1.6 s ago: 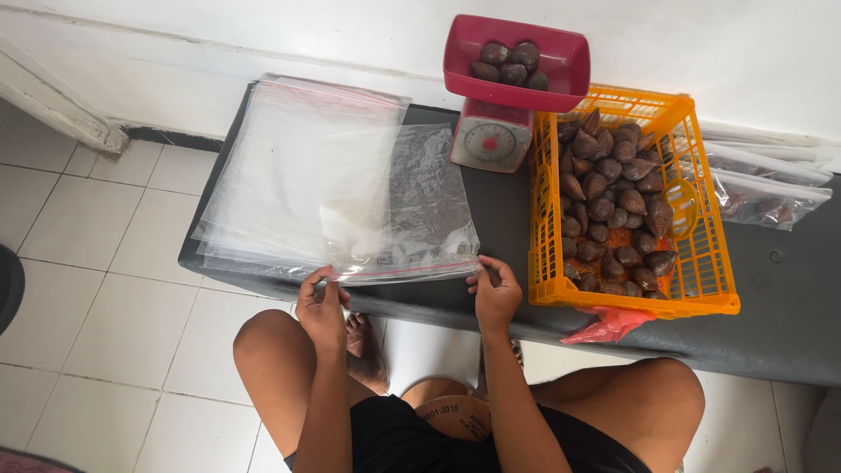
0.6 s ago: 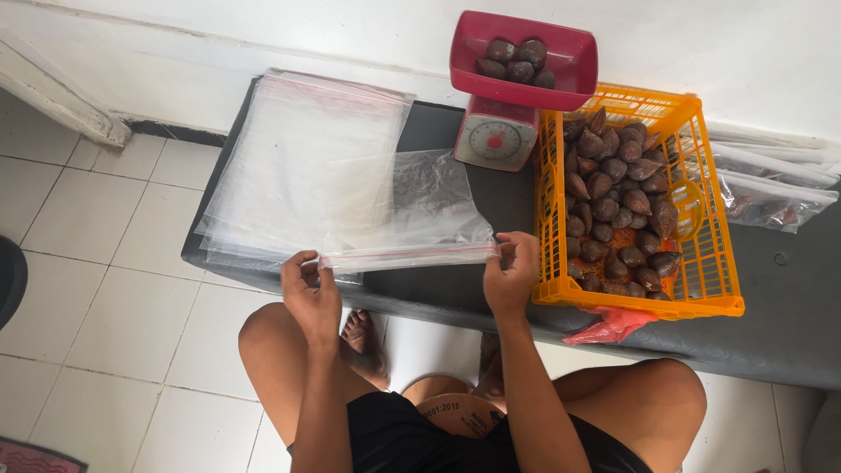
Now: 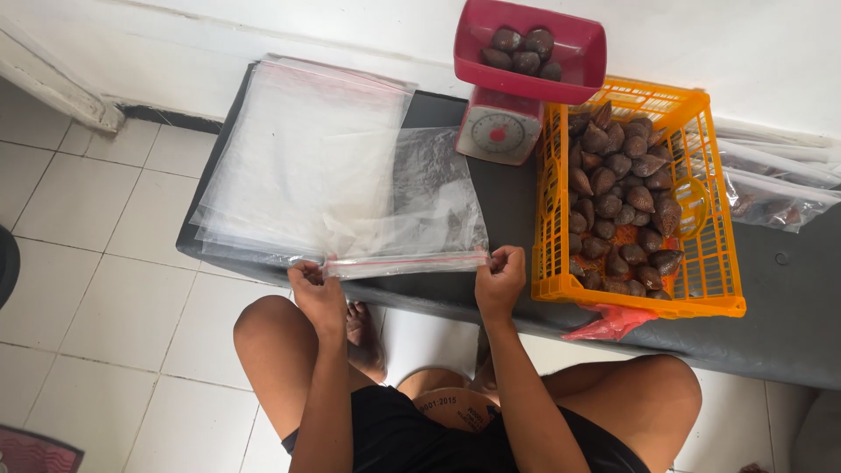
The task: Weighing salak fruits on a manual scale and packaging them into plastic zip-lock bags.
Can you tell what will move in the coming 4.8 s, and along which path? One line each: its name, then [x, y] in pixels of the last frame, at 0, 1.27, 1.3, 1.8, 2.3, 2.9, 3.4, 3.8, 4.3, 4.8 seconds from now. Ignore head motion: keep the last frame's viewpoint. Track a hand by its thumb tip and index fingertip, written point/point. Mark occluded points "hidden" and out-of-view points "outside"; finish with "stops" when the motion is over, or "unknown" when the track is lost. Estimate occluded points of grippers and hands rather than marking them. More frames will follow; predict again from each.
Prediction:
clear plastic zip-lock bag: [405, 213] [412, 224] [412, 224] [412, 223] [407, 213] [412, 205] [414, 224] [416, 234] [410, 229] [406, 246]
left hand: [328, 260]/[314, 268] [349, 272]/[342, 262] [348, 269]/[341, 261] [334, 267]/[338, 253] [345, 255]/[331, 244] [344, 262]/[340, 257] [352, 270]/[349, 265] [350, 280]/[334, 260] [328, 259]/[315, 249] [325, 262]/[310, 252]
right hand: [490, 257]/[496, 258] [487, 261]/[499, 238] [487, 260]/[497, 239] [497, 246]/[501, 244] [491, 246]/[496, 229] [496, 253]/[497, 248] [494, 255]/[498, 239] [493, 270]/[506, 238] [484, 261]/[489, 239] [480, 269]/[497, 239]

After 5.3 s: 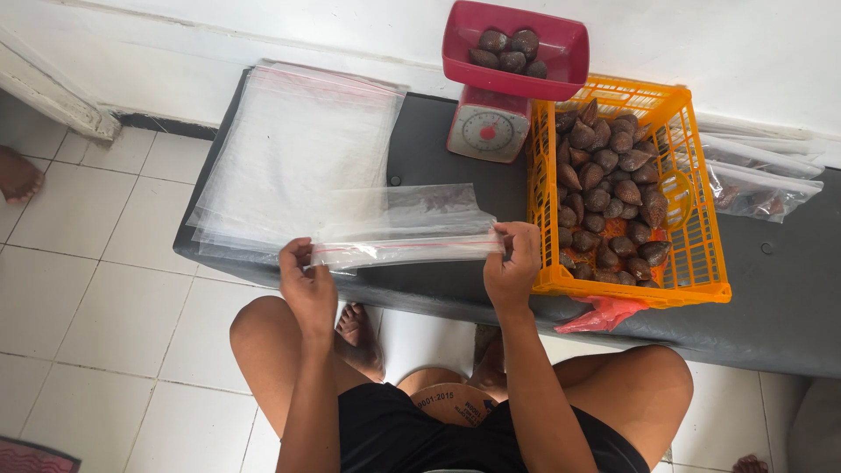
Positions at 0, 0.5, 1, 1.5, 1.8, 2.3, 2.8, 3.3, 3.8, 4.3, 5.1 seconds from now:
clear plastic zip-lock bag: [405, 231] [409, 221] [411, 221] [413, 240] [408, 242] [422, 221] [425, 251] [430, 225] [417, 216] [413, 218] [416, 251]
left hand: [315, 257]/[306, 243] [329, 259]/[329, 250] [350, 258]/[353, 250] [344, 274]/[339, 260] [342, 261]/[333, 257] [332, 247]/[315, 237] [312, 269]/[317, 248] [327, 232]/[330, 219] [335, 231]/[327, 220] [345, 259]/[342, 246] [328, 266]/[333, 260]
right hand: [501, 235]/[496, 229] [492, 244]/[494, 239] [491, 245]/[496, 227] [502, 261]/[511, 229] [484, 261]/[502, 224] [509, 240]/[522, 226] [505, 256]/[521, 231] [517, 222]/[528, 201] [504, 230]/[503, 218] [495, 252]/[493, 233] [515, 252]/[506, 251]

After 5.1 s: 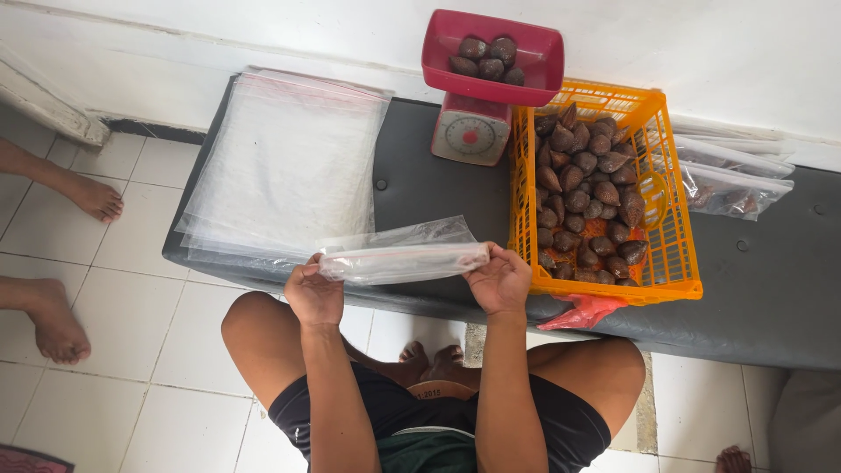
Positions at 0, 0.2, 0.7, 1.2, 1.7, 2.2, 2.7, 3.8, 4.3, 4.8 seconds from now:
clear plastic zip-lock bag: [401, 254] [409, 241] [419, 223] [417, 253] [404, 232] [411, 216] [394, 224] [409, 254] [409, 247] [413, 239]
left hand: [315, 270]/[320, 264] [326, 266]/[332, 250] [346, 257]/[344, 239] [328, 266]/[331, 253] [324, 263]/[316, 252] [325, 246]/[316, 241] [323, 269]/[320, 247] [322, 270]/[328, 260] [345, 252]/[337, 241] [322, 245]/[317, 249]
right hand: [496, 252]/[488, 252] [490, 258]/[493, 241] [489, 250]/[502, 238] [503, 252]/[503, 239] [477, 267]/[484, 222] [497, 238]/[493, 240] [467, 260]/[470, 242] [509, 244]/[497, 248] [476, 256]/[487, 241] [503, 245]/[498, 247]

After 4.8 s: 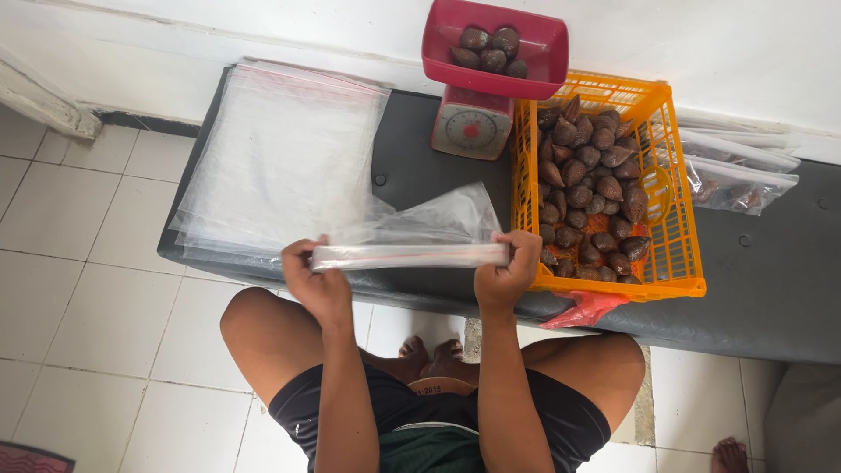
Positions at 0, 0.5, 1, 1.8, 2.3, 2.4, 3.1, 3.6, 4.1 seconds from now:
clear plastic zip-lock bag: [414, 236] [399, 227] [415, 216] [418, 248] [415, 249] [422, 250] [415, 232] [409, 223] [410, 220]
left hand: [320, 243]/[315, 248] [302, 249]/[299, 223] [335, 250]/[331, 235] [327, 252]/[332, 253] [337, 249]/[338, 238] [342, 244]/[348, 240] [313, 253]/[308, 239] [312, 246]/[304, 244] [317, 253]/[309, 233]
right hand: [505, 243]/[500, 245] [486, 241]/[491, 236] [497, 237]/[502, 226] [501, 241]/[501, 232] [490, 236]/[483, 243] [502, 240]/[500, 246] [495, 247]/[510, 229] [501, 234]/[505, 242] [494, 246]/[498, 218]

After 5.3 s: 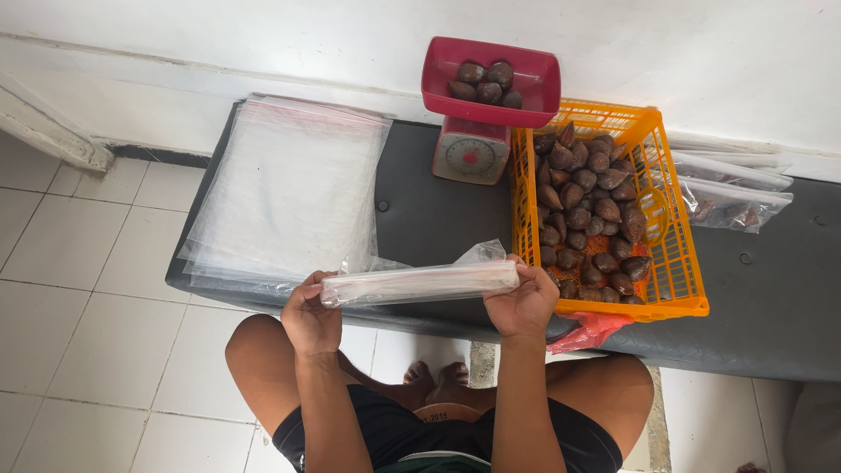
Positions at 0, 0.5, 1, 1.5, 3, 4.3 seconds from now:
clear plastic zip-lock bag: [420, 280] [412, 277] [414, 292] [430, 290] [408, 263] [431, 245]
left hand: [320, 290]/[326, 287] [333, 288]/[329, 274] [348, 293]/[343, 289] [389, 281]/[399, 260] [319, 270]/[311, 261] [331, 276]/[336, 276]
right hand: [520, 271]/[516, 270] [489, 284]/[496, 261] [482, 285]/[484, 283] [481, 287]/[485, 288] [496, 255]/[504, 264] [523, 260]/[526, 255]

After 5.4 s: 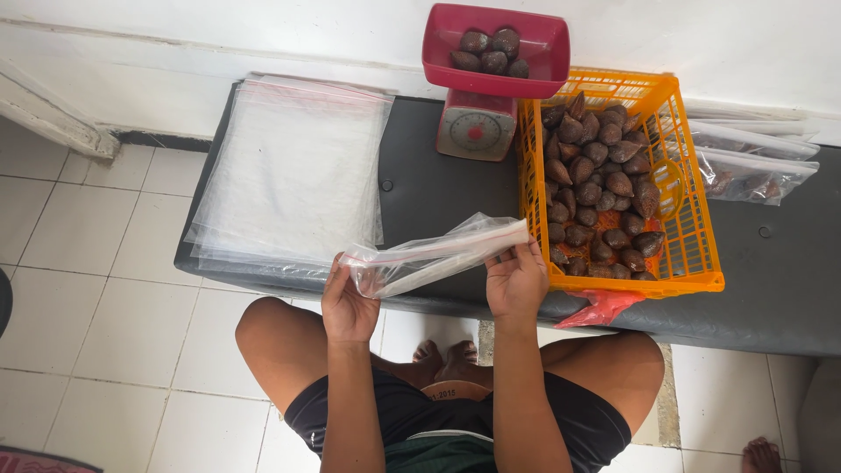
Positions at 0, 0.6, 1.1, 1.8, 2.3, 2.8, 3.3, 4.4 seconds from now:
clear plastic zip-lock bag: [434, 256] [432, 273] [417, 279] [420, 304] [398, 277] [404, 241] [421, 233] [437, 217]
left hand: [344, 269]/[348, 261] [344, 270]/[342, 275] [361, 274]/[350, 260] [392, 287]/[377, 277] [327, 264]/[323, 253] [416, 264]/[417, 255] [394, 251]/[399, 223] [394, 237]/[375, 206]
right hand: [523, 237]/[521, 226] [527, 242]/[523, 246] [488, 266]/[483, 253] [441, 276]/[431, 278] [456, 290]/[463, 271] [454, 227]/[448, 223] [444, 246]/[446, 227] [478, 132]/[484, 122]

